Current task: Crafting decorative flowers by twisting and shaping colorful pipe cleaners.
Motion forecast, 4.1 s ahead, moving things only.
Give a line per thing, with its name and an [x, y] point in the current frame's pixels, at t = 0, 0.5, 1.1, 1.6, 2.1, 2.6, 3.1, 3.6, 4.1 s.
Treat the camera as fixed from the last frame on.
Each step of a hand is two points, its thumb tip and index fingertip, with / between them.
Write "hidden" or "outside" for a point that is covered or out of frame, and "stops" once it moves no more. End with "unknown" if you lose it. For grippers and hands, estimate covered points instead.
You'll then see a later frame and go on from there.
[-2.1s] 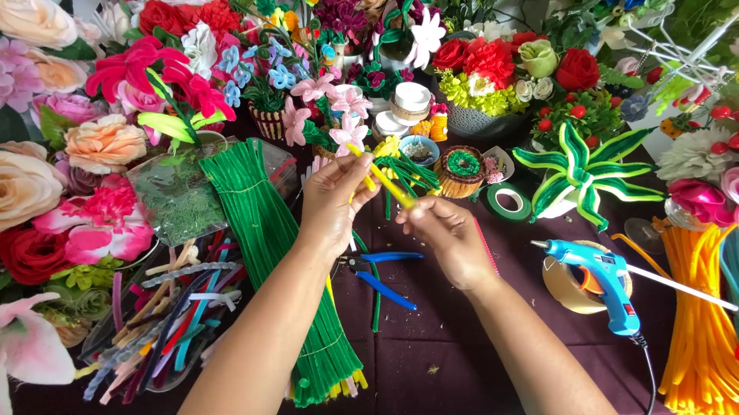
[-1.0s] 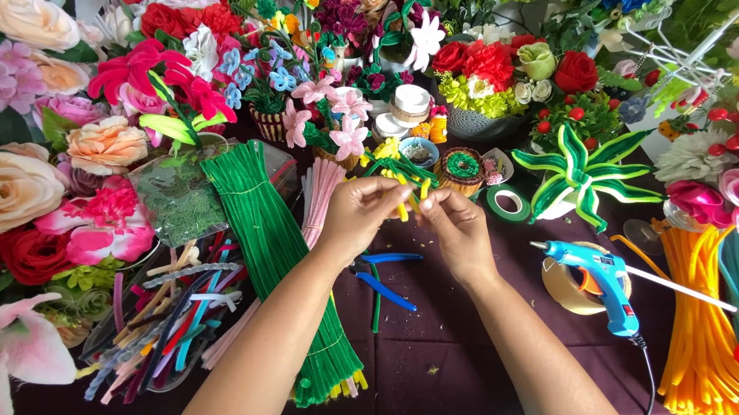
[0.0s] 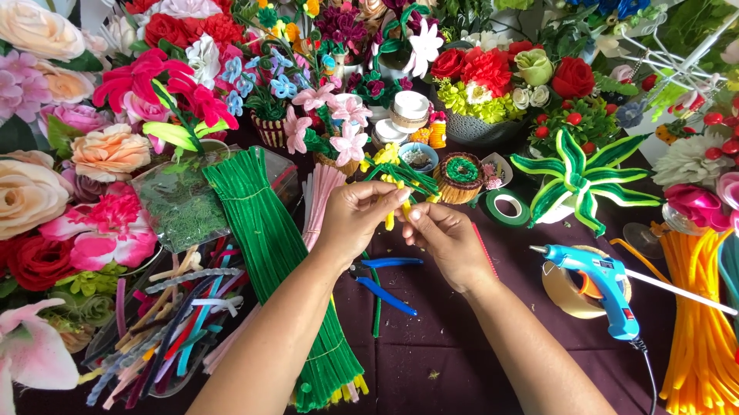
short yellow pipe cleaner pieces: [398, 210] [398, 209] [388, 209] [358, 180] [351, 178] [367, 187] [374, 193] [387, 200] [392, 209]
green pipe cleaner stem: [376, 296] [376, 296] [376, 296] [376, 296] [376, 296] [427, 312] [396, 219] [437, 265] [425, 269]
blue-handled cutting pliers: [376, 277] [376, 277] [376, 277] [376, 277] [412, 254] stops
short whitish pipe cleaner piece: hidden hidden hidden [348, 235] [347, 234] [365, 225] [406, 244] stops
left hand: [405, 195]/[405, 191] [405, 191]/[406, 188] [401, 188]/[402, 189] [356, 163]/[356, 167] [342, 158]/[348, 165] [368, 166]/[369, 169] [374, 172]/[373, 175] [389, 180]/[384, 182] [398, 188]/[392, 187]
right hand: [410, 210]/[405, 221] [408, 210]/[403, 221] [407, 212]/[404, 223] [368, 296]/[376, 244] [408, 272]/[423, 240] [389, 247]/[379, 237] [404, 217]/[400, 216] [415, 209]/[407, 209] [404, 217]/[397, 221]

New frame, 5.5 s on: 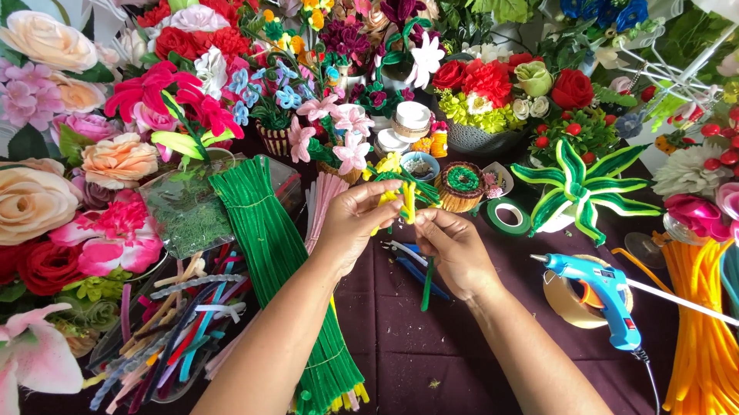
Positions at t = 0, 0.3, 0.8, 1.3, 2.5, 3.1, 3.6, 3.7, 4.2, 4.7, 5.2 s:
short yellow pipe cleaner pieces: [401, 204] [403, 202] [383, 214] [384, 216] [415, 208] [406, 209] [382, 228] [384, 230] [387, 232] [388, 231] [398, 227]
green pipe cleaner stem: [430, 270] [431, 271] [420, 283] [412, 286] [432, 279] [462, 310] [465, 311] [466, 312] [473, 313] [486, 312] [461, 279]
left hand: [403, 206]/[398, 182] [391, 198]/[395, 178] [373, 185]/[372, 160] [378, 191]/[379, 168] [422, 217]/[428, 209] [411, 214]/[415, 207] [405, 232]/[406, 244] [414, 227]/[412, 242] [413, 235]/[416, 238] [404, 237]/[412, 237] [400, 204]/[409, 213]
right hand: [415, 216]/[412, 224] [426, 209]/[424, 222] [395, 230]/[390, 239] [392, 228]/[391, 241] [419, 215]/[413, 226] [413, 227]/[420, 207] [412, 237]/[405, 222] [409, 242]/[398, 228] [411, 242]/[408, 237] [412, 241]/[414, 231] [420, 231]/[423, 229]

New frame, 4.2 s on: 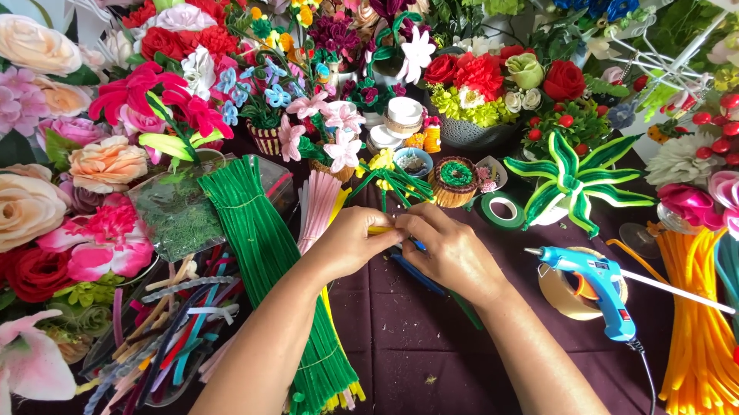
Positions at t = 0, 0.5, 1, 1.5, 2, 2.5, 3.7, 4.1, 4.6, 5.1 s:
green pipe cleaner stem: [465, 309] [479, 308] [453, 275] [429, 244] [406, 216] [462, 209] [423, 171] [435, 218] [421, 226] [411, 216]
left hand: [406, 232]/[409, 235] [397, 235]/[405, 234] [391, 201]/[402, 210] [406, 224]/[410, 229] [389, 214]/[387, 223] [398, 225]/[401, 243] [405, 225]/[415, 237] [412, 243]/[414, 264] [414, 234]/[417, 249] [402, 222]/[401, 246]
right hand: [403, 239]/[401, 234] [404, 238]/[406, 228] [412, 228]/[416, 226] [414, 230]/[409, 225] [414, 227]/[418, 217] [419, 224]/[415, 218] [446, 199]/[446, 174] [426, 235]/[415, 233] [423, 230]/[421, 226] [418, 222]/[414, 217]

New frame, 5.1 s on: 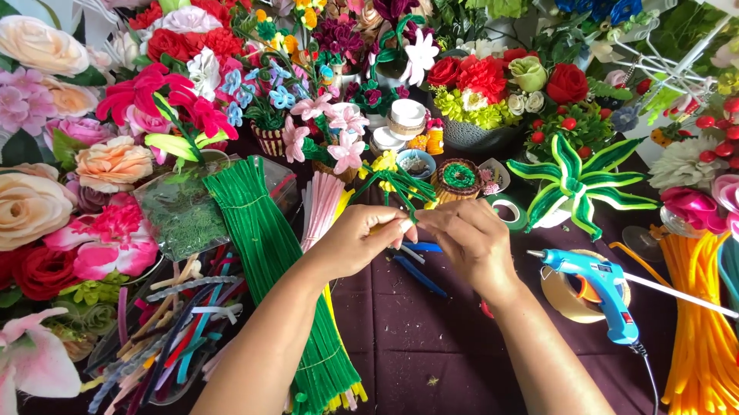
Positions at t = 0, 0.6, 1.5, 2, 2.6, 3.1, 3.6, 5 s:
short yellow pipe cleaner pieces: hidden hidden hidden hidden [391, 235] [402, 196] [390, 179] [347, 155]
green pipe cleaner stem: [413, 217] [413, 232] [428, 225] hidden hidden [438, 257] [393, 265] [367, 211]
left hand: [405, 223]/[403, 247] [403, 232]/[396, 255] [408, 229]/[398, 255] [409, 235]/[403, 256] [406, 228]/[389, 247] [422, 219]/[414, 197] [414, 207]/[414, 206] [363, 177]/[364, 185]
right hand: [421, 223]/[417, 218] [420, 226]/[413, 227] [418, 229]/[413, 228] [422, 222]/[421, 222] [415, 228]/[418, 230] [427, 209]/[426, 209] [408, 220]/[405, 221] [381, 241]/[370, 249]

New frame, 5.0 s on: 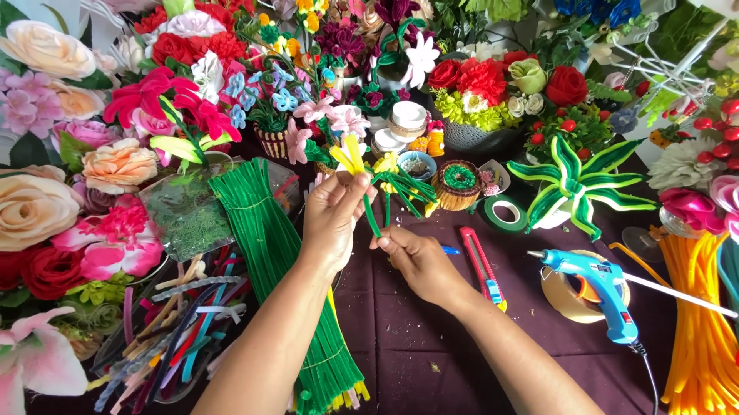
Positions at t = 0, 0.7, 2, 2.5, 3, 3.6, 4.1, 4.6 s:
short yellow pipe cleaner pieces: [350, 157] [428, 206] [410, 202] [411, 205] [412, 206] [408, 209] [417, 221] [420, 224]
green pipe cleaner stem: [369, 212] [381, 266] [403, 255] [401, 261] [399, 255] [401, 261] [384, 264] [386, 266]
left hand: [366, 178]/[366, 186] [427, 232]/[427, 222] [418, 216]/[419, 213] [425, 218]/[425, 217] [423, 217]/[424, 217] [419, 215]/[421, 214] [423, 228]/[429, 226] [423, 231]/[425, 231]
right hand: [383, 242]/[372, 249] [440, 204]/[447, 189] [441, 208]/[451, 205] [428, 220]/[438, 211] [417, 219]/[425, 210] [420, 227]/[406, 222] [433, 216]/[435, 191] [442, 211]/[453, 194]

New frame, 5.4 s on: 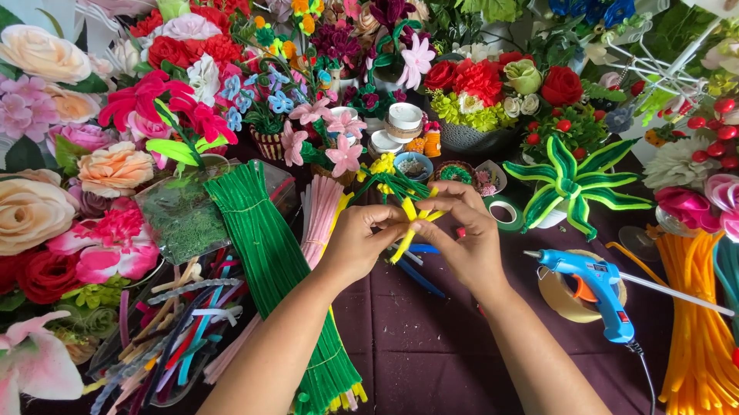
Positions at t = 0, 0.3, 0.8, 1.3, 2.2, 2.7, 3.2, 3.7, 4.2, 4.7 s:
short yellow pipe cleaner pieces: [413, 225] [413, 223] [419, 205] [402, 204] [402, 212] [414, 223] [416, 227] [410, 223] [399, 203] [389, 199]
green pipe cleaner stem: [381, 258] [380, 255] [405, 258] [383, 238] hidden hidden hidden hidden hidden hidden
left hand: [417, 224]/[420, 223] [417, 222]/[420, 224] [425, 242]/[417, 214] [408, 210]/[407, 204] [410, 213]/[410, 210] [417, 228]/[419, 227] [420, 232]/[419, 230] [418, 228]/[414, 225] [401, 204]/[397, 208] [398, 199]/[396, 195]
right hand: [412, 224]/[422, 203] [431, 208]/[431, 190] [431, 209]/[445, 199] [414, 219]/[423, 212] [413, 215]/[418, 207] [421, 211]/[421, 210] [427, 214]/[428, 212] [423, 210]/[423, 209] [408, 220]/[409, 218] [407, 214]/[434, 203]

